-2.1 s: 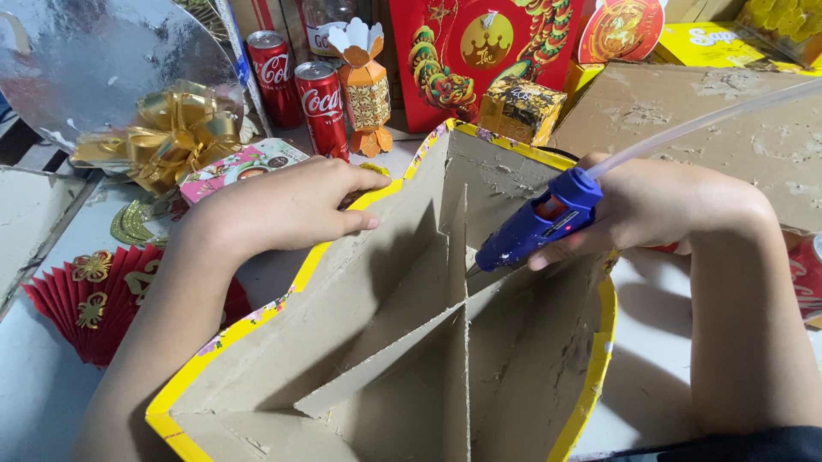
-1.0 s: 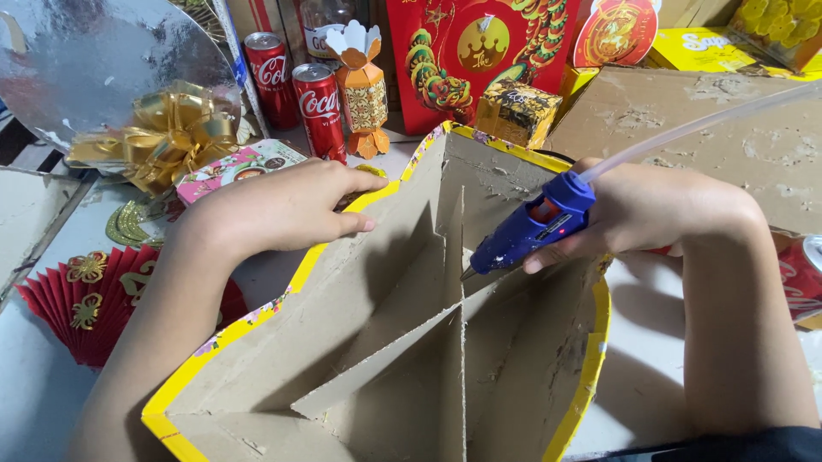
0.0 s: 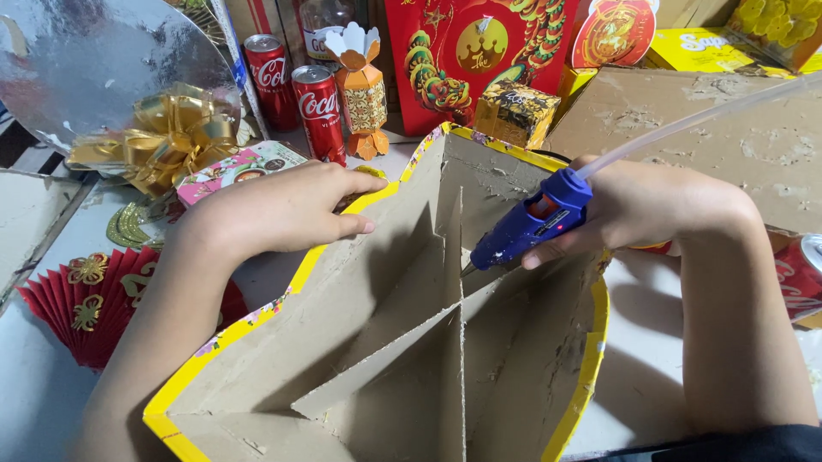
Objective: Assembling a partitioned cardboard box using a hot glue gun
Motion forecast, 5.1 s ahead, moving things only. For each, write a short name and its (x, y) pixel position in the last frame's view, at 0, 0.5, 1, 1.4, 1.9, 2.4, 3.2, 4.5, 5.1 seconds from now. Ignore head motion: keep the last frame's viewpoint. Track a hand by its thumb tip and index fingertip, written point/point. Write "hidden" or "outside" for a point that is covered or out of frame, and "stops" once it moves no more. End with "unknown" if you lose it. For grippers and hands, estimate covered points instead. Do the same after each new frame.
blue hot glue gun: (532, 222) (538, 212) (539, 212) (535, 209) (533, 213) (534, 215) (539, 208) (537, 201) (533, 205)
right hand: (535, 270)/(534, 249) (536, 263)/(544, 243) (538, 264)/(553, 235) (533, 260)/(533, 238) (533, 264)/(537, 239) (533, 264)/(536, 240) (535, 259)/(542, 235) (533, 251)/(553, 237) (529, 253)/(530, 234)

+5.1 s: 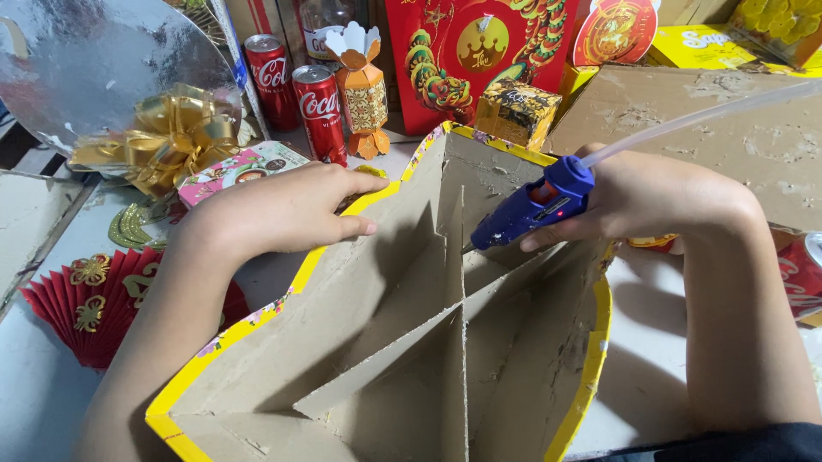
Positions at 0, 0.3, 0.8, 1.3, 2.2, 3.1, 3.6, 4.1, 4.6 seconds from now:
right hand: (531, 253)/(532, 233) (535, 251)/(542, 238) (530, 252)/(529, 234) (529, 249)/(535, 233) (532, 242)/(550, 228) (522, 240)/(534, 223) (525, 240)/(545, 226) (532, 237)/(549, 226) (530, 234)/(538, 216)

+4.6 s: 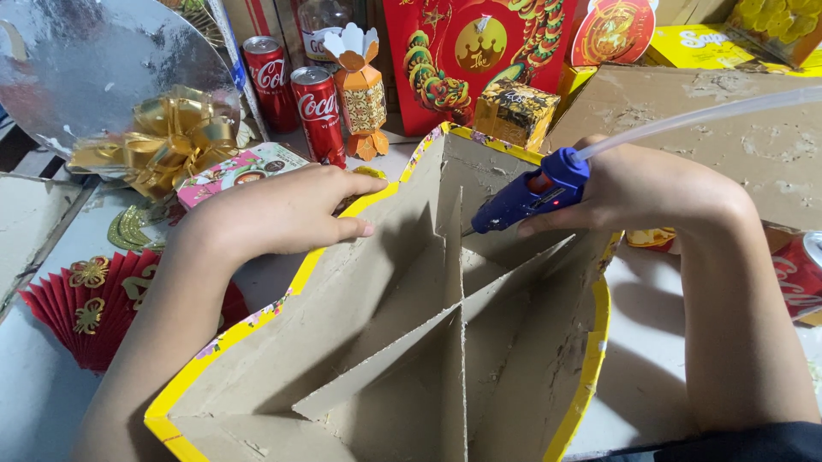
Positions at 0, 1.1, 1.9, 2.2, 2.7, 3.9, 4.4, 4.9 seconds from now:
blue hot glue gun: (532, 193) (538, 185) (543, 176) (533, 184) (536, 181) (532, 176) (647, 65) (735, 15)
yellow-rimmed cardboard box: (408, 329) (409, 328) (409, 328) (409, 328) (410, 329) (411, 328) (415, 329) (435, 335)
crossed cardboard divider: (460, 314) (460, 314) (460, 314) (460, 314) (460, 314) (460, 314) (460, 314) (476, 321)
left hand: (368, 230)/(384, 185) (368, 229)/(385, 185) (364, 228)/(385, 184) (366, 228)/(385, 184) (364, 228)/(385, 184) (363, 228)/(386, 185) (353, 207)/(386, 189) (338, 214)/(397, 188)
right hand: (528, 235)/(537, 217) (534, 227)/(547, 212) (536, 219)/(528, 196) (530, 223)/(533, 204) (533, 221)/(540, 200) (523, 215)/(536, 197) (589, 104)/(624, 116) (674, 50)/(705, 50)

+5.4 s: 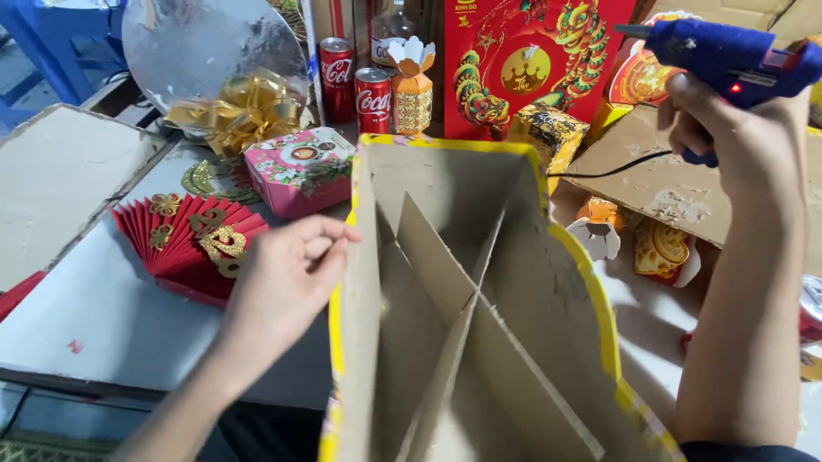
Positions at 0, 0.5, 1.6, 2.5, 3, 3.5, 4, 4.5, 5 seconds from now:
blue hot glue gun: (726, 62) (747, 47) (743, 47) (722, 63) (710, 60) (706, 63) (699, 64) (697, 68) (691, 71)
yellow-rimmed cardboard box: (473, 321) (501, 315) (493, 313) (481, 303) stops
crossed cardboard divider: (473, 313) (478, 293) (476, 295) (464, 291) (459, 295) (454, 290) stops
left hand: (344, 248)/(360, 244) (379, 248)/(323, 239) (481, 283)/(456, 276) (385, 167)/(408, 134) (494, 218)/(449, 204) (476, 247)/(454, 250) (463, 239)/(448, 249) (429, 179)/(445, 210) (480, 238)/(455, 238)
right hand: (669, 80)/(684, 92) (695, 51)/(744, 54) (693, 60)/(743, 59) (666, 78)/(667, 75) (660, 78)/(662, 87) (653, 82)/(658, 97) (649, 82)/(645, 99) (645, 88)/(634, 113) (640, 93)/(639, 107)

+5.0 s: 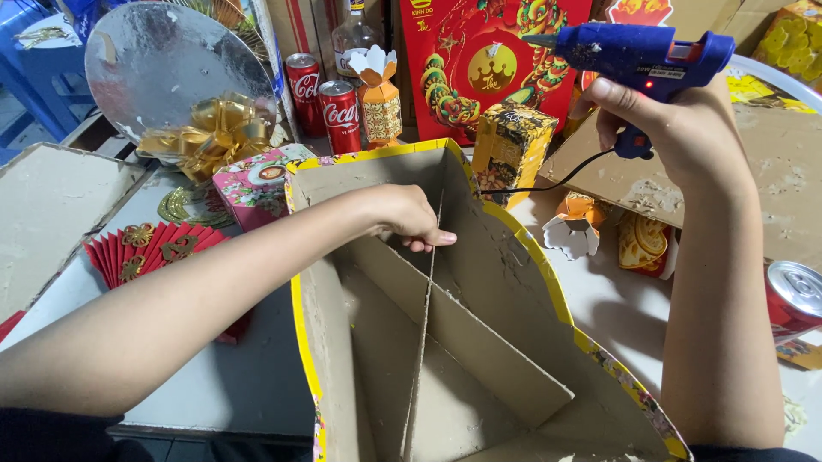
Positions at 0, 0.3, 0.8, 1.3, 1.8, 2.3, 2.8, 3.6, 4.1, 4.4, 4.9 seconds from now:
blue hot glue gun: (638, 59) (634, 60) (630, 64) (617, 79) (541, 176) (541, 181) (517, 213) (511, 226) stops
crossed cardboard divider: (429, 298) (429, 298) (427, 297) (433, 302) (433, 302) (444, 304) (443, 303) (433, 296) stops
left hand: (454, 245)/(427, 248) (428, 237)/(418, 247) (436, 212)/(428, 229) (438, 130)/(406, 151) (399, 241)/(427, 215) (413, 205)/(461, 216) (412, 203)/(442, 200) (414, 232)/(423, 239) (405, 253)/(405, 256) (396, 263)/(395, 259) (394, 264)/(392, 260)
right hand: (589, 87)/(593, 100) (585, 86)/(596, 107) (582, 93)/(609, 114) (573, 106)/(585, 128) (531, 223)/(540, 219) (536, 227)/(548, 222) (516, 261)/(520, 250) (510, 275)/(524, 234) (509, 274)/(520, 238) stops

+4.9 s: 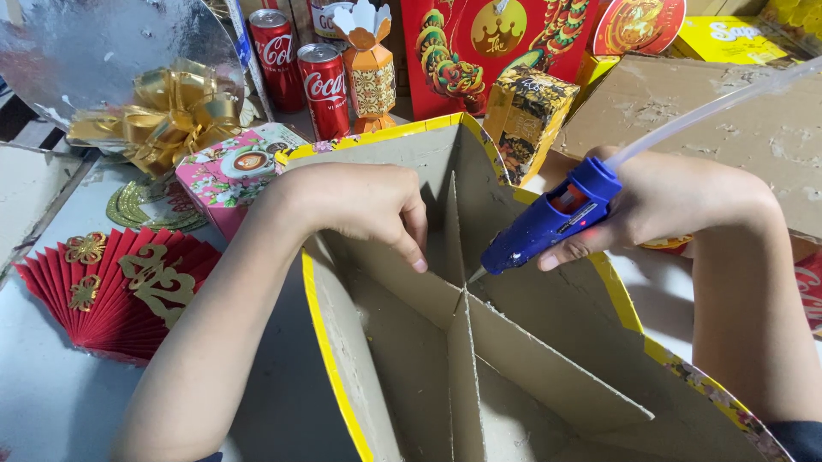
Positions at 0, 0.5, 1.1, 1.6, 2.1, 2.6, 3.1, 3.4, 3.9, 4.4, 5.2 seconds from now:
blue hot glue gun: (552, 218) (547, 221) (548, 218) (546, 220) (547, 218) (546, 216) (559, 184) (553, 177) (547, 205) (551, 202) (547, 199)
right hand: (552, 275)/(560, 231) (549, 278)/(554, 242) (550, 274)/(557, 237) (546, 276)/(564, 229) (545, 272)/(551, 225) (545, 272)/(546, 222) (549, 239)/(567, 216) (540, 230)/(564, 210) (556, 254)/(548, 201) (550, 258)/(545, 227) (546, 254)/(546, 224)

